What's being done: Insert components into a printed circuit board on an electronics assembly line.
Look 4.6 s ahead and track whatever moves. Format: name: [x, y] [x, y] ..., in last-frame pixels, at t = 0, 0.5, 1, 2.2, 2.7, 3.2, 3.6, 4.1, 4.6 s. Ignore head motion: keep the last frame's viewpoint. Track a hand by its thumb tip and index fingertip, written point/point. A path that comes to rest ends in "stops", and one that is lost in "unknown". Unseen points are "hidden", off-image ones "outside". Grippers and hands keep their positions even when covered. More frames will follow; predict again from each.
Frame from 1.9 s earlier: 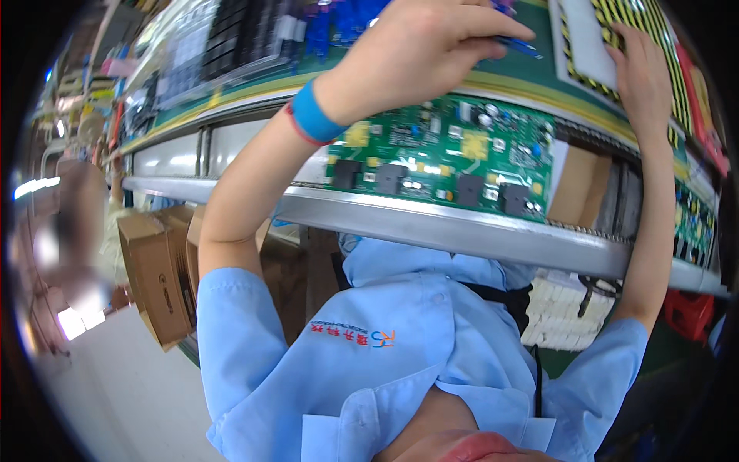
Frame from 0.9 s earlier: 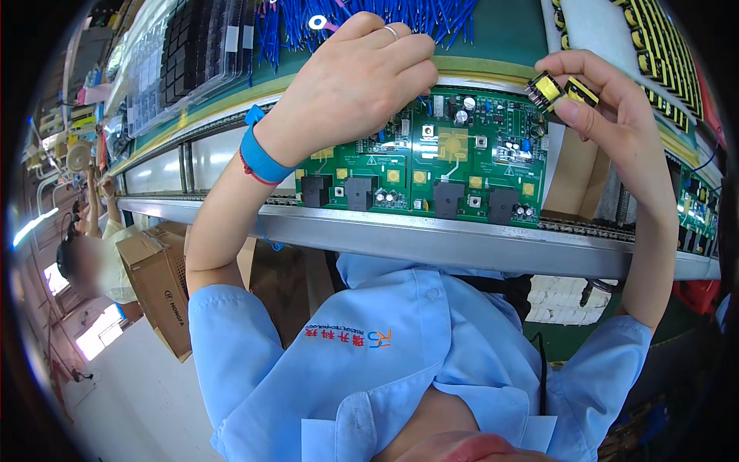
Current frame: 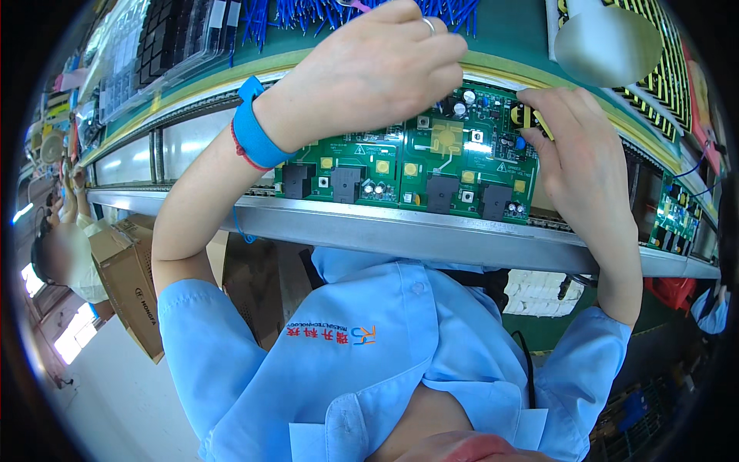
blue wire with ring terminal: [364, 8] [362, 14] [422, 92] [354, 36] stops
blue wire with ring terminal: hidden hidden [327, 28] [245, 45] [258, 39] hidden hidden hidden hidden
small yellow and black transformer: [523, 117] [526, 118] [527, 119] [552, 124] stops
small yellow and black transformer: [544, 125] [545, 126] [547, 126] [562, 113] [556, 108] [549, 114] [548, 101] [404, 93] [394, 85]
left hand: [429, 91]/[427, 80] [434, 90]/[431, 80] [357, 83]/outside [279, 81]/[272, 81] [290, 78]/[279, 80] [290, 81]/[279, 82] [287, 82]/[278, 83] [288, 85]/[281, 83] [281, 84]/[277, 80]
right hand: [536, 133]/[529, 100] [537, 135]/[529, 102] [535, 136]/[526, 103] [527, 124]/[523, 104] [531, 130]/[523, 92] [531, 135]/[514, 96] [537, 114]/[513, 82] [401, 115]/[351, 86] [387, 105]/[342, 77]

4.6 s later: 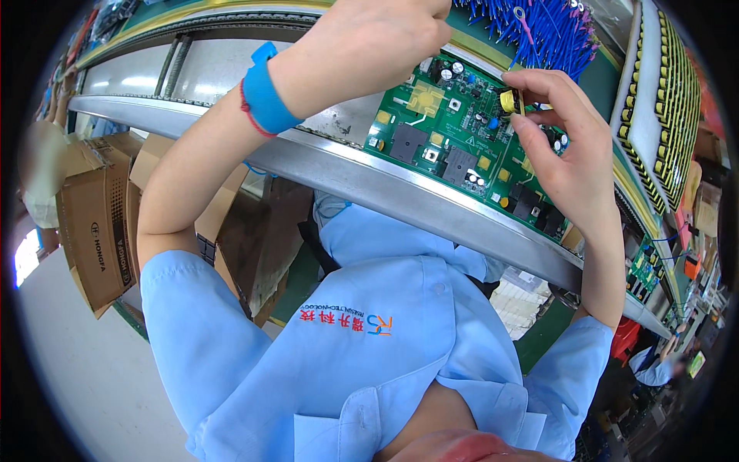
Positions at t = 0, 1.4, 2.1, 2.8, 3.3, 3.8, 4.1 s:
green circuit board panel: [497, 156] [534, 163] [623, 237] [638, 258] [654, 278] [663, 292] [663, 292]
blue wire with ring terminal: [532, 49] [532, 49] [640, 181] [665, 220] hidden hidden hidden
blue wire with ring terminal: hidden [401, 39] [578, 148] hidden hidden hidden hidden
small yellow and black transformer: [572, 174] [572, 174] [633, 233] [648, 257] [659, 273] hidden hidden
small yellow and black transformer: [510, 102] [519, 121] [615, 206] [640, 240] [654, 260] hidden hidden
left hand: [424, 45]/[422, 39] outside outside/[359, 16] [413, 15]/[393, 50] [426, 28]/[400, 60] [517, 161]/[493, 143] [458, 163]/[448, 151]
right hand: [522, 119]/[510, 80] [390, 162]/[397, 146] [548, 216]/[549, 203] [599, 248]/[598, 234] [628, 259]/[629, 254] [632, 227]/[633, 224] [528, 172]/[536, 163]

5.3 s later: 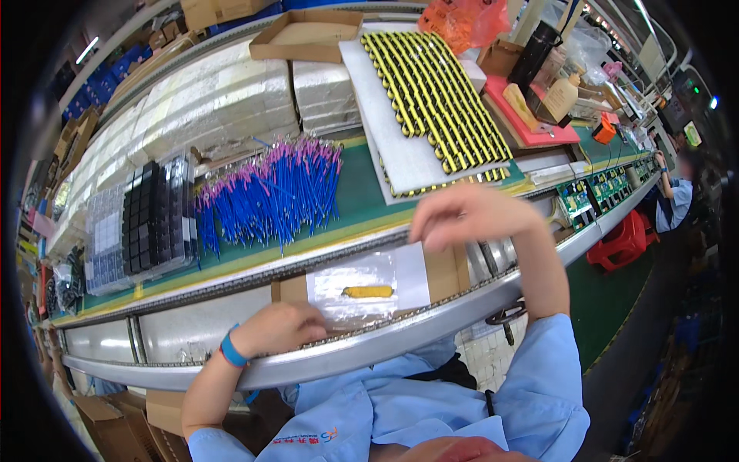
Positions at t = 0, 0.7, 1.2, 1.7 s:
black drinking bottle: [533, 57] [548, 68] [552, 96] outside
left hand: [322, 333]/[321, 323] [312, 391]/[332, 341] [333, 375]/[344, 322] [460, 435]/[388, 202]
right hand: [432, 240]/[420, 229] [558, 36]/[557, 39] unknown

